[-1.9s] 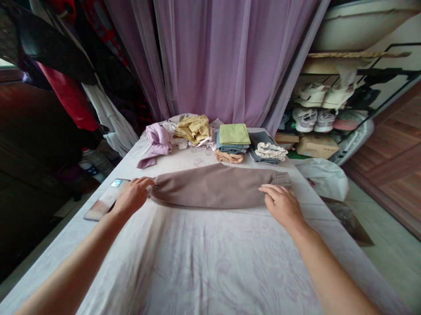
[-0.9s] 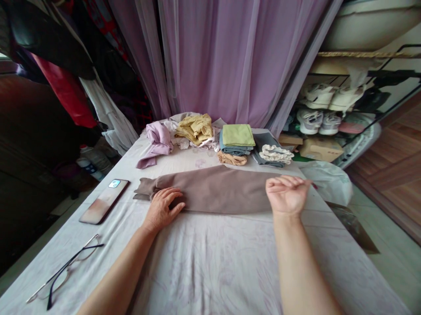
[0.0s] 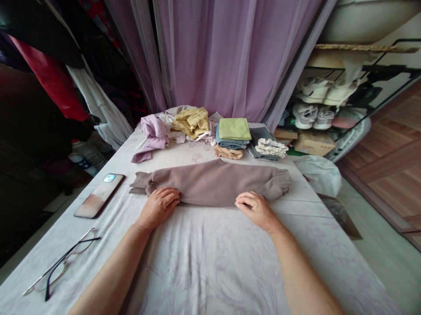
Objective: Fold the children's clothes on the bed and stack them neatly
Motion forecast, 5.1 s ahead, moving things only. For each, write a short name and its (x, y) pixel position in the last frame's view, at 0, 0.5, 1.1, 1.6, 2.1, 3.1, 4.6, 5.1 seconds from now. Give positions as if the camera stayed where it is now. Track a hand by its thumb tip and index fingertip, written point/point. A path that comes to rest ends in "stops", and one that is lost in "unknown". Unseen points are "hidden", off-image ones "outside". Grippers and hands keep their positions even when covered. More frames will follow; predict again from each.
left hand: (179, 200)/(180, 198) (178, 201)/(179, 202) (177, 203)/(177, 205) (182, 200)/(179, 203) (204, 195)/(200, 179) (196, 192)/(186, 172) (172, 183)/(176, 174) (137, 185)/(137, 182)
right hand: (237, 202)/(236, 206) (237, 204)/(234, 206) (238, 206)/(235, 208) (237, 203)/(236, 207) (214, 191)/(213, 178) (231, 168)/(228, 171) (208, 182)/(203, 181) (167, 202)/(166, 202)

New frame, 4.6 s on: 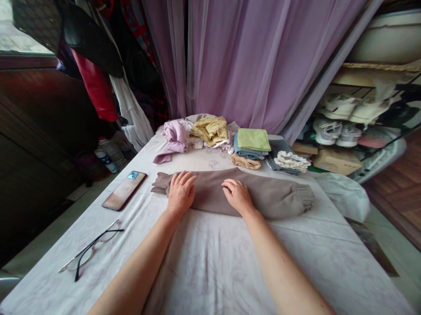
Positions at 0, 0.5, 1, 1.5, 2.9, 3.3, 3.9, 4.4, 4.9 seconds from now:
left hand: (191, 185)/(195, 177) (158, 183)/(157, 180) (158, 184)/(157, 179) (154, 185)/(155, 180) (186, 191)/(186, 185) (184, 181)/(186, 176) (182, 173)/(179, 176) (179, 180)/(178, 179) (181, 174)/(180, 175)
right hand: (225, 188)/(220, 187) (185, 203)/(183, 203) (187, 201)/(184, 203) (185, 204)/(183, 206) (229, 175)/(227, 168) (229, 175)/(226, 172) (232, 169)/(234, 173) (232, 171)/(231, 171) (233, 166)/(230, 167)

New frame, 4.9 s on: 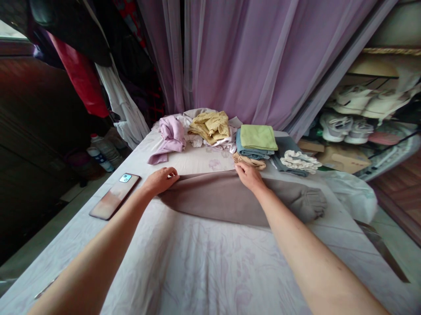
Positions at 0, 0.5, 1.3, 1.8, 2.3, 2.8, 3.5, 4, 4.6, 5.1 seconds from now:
left hand: (178, 177)/(177, 177) (177, 186)/(175, 181) (199, 194)/(199, 180) (198, 193)/(198, 178) (198, 192)/(197, 178) (197, 190)/(197, 180) (214, 214)/(214, 199) (244, 222)/(246, 210) (256, 225)/(258, 211) (256, 225)/(260, 208)
right hand: (235, 167)/(232, 167) (234, 174)/(233, 170) (213, 189)/(211, 178) (232, 187)/(231, 176) (268, 194)/(267, 183) (268, 194)/(262, 188) (300, 205)/(285, 198) (314, 210)/(308, 201) (270, 180)/(268, 177) (269, 175)/(267, 176)

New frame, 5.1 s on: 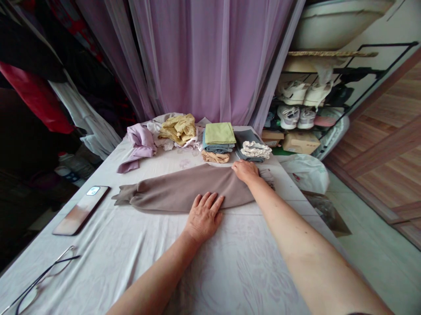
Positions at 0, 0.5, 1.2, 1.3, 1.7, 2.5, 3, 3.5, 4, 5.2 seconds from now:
left hand: (221, 213)/(224, 197) (221, 213)/(223, 197) (221, 212)/(226, 200) (221, 212)/(227, 200) (222, 213)/(224, 199) (140, 207)/(147, 199) (122, 200)/(129, 195) (115, 206)/(124, 199) (128, 196)/(123, 199) (128, 195)/(123, 201)
right hand: (233, 167)/(233, 169) (249, 173)/(248, 169) (250, 170)/(249, 162) (239, 175)/(235, 168) (232, 191)/(231, 179) (219, 205)/(214, 200) (213, 208)/(208, 209) (212, 211)/(209, 210) stops

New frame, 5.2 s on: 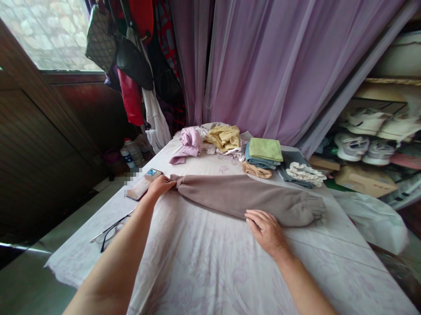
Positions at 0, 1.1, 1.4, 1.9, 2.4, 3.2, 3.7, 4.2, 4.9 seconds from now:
taupe children's sweatpants: (238, 196) (233, 195) (237, 193) (257, 195) (274, 196) (274, 197) (274, 201) stops
left hand: (175, 182)/(170, 185) (176, 174)/(178, 176) (179, 165)/(184, 165) (233, 158)/(236, 160) (261, 197)/(253, 175) (238, 211)/(246, 197) (260, 199)/(255, 188) (262, 201)/(251, 184) (268, 204)/(259, 185)
right hand: (249, 219)/(243, 214) (228, 197)/(232, 188) (226, 204)/(230, 193) (248, 185)/(250, 168) (284, 185)/(284, 180) (303, 190)/(304, 188) (295, 199)/(318, 196) (318, 198)/(344, 195) (272, 197)/(272, 190)

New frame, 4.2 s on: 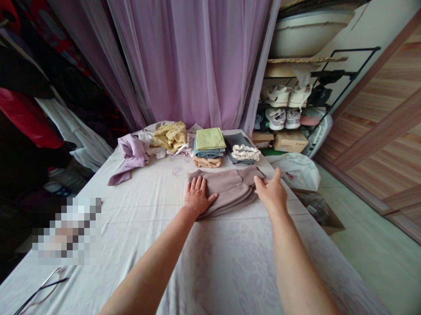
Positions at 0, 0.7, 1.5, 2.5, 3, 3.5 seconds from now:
taupe children's sweatpants: (225, 191) (223, 192) (223, 192) (220, 192) (227, 185) (237, 180)
left hand: (216, 194)/(205, 179) (222, 194)/(213, 178) (219, 208)/(212, 186) (199, 190)/(195, 191) (204, 183)/(213, 190) (187, 186)/(196, 190)
right hand: (255, 176)/(272, 166) (224, 186)/(224, 178) (218, 189)/(215, 180) (220, 197)/(215, 191) (208, 198)/(212, 180) (241, 177)/(236, 178)

